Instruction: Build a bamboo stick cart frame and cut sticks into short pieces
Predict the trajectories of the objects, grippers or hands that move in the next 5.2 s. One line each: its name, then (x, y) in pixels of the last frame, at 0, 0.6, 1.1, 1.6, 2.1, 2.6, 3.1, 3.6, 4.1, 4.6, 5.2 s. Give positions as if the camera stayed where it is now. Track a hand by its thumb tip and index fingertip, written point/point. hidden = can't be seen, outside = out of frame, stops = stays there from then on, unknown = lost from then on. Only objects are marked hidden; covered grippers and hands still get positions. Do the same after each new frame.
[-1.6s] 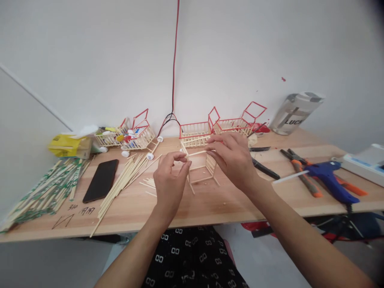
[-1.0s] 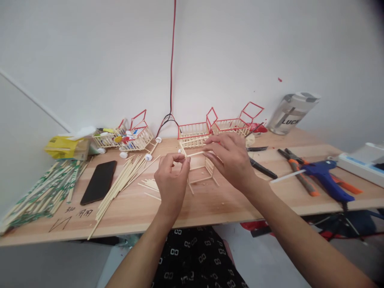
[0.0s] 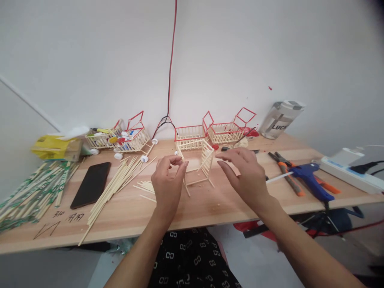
left hand: (184, 163)/(180, 160) (206, 169)/(203, 156) (206, 169)/(208, 165) (202, 164)/(205, 163) (200, 158)/(199, 161) (200, 156)/(199, 159) (198, 155)/(198, 159) (196, 158)/(197, 161) (196, 159)/(199, 158) stops
right hand: (222, 162)/(218, 158) (211, 167)/(212, 157) (211, 166)/(211, 161) (210, 164)/(211, 154) (212, 162)/(209, 158) (213, 162)/(210, 162) (212, 162)/(210, 163) (210, 163)/(208, 164) stops

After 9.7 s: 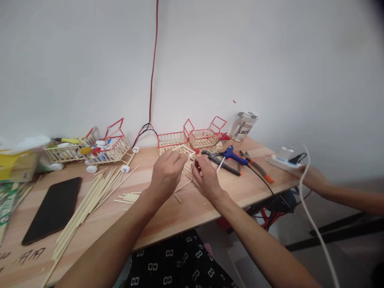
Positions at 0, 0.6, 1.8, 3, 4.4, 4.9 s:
unfinished bamboo cart frame: (187, 170) (187, 170) (187, 170) (186, 159) stops

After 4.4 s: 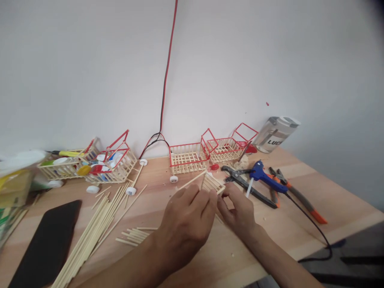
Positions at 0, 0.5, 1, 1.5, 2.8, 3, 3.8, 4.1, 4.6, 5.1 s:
short bamboo stick: (220, 190) (219, 192) (219, 191) (212, 188) (213, 189) (214, 190) (215, 194) stops
unfinished bamboo cart frame: (209, 187) (209, 186) (210, 188) (204, 199) (207, 201) (208, 202) (208, 195) (209, 193) (209, 190) (209, 189)
left hand: (215, 206)/(216, 199) (215, 207)/(214, 204) (215, 207)/(214, 203) (208, 201)/(211, 196) (208, 202)/(207, 200) (207, 203)/(207, 200) (208, 208)/(208, 207) stops
right hand: (218, 195)/(222, 203) (217, 196)/(220, 203) (216, 197)/(221, 202) (215, 191)/(220, 195) (213, 192)/(219, 201) (213, 193)/(219, 201) (214, 195)/(219, 205) (214, 196)/(220, 206) (215, 195)/(220, 205) (207, 197)/(216, 197)

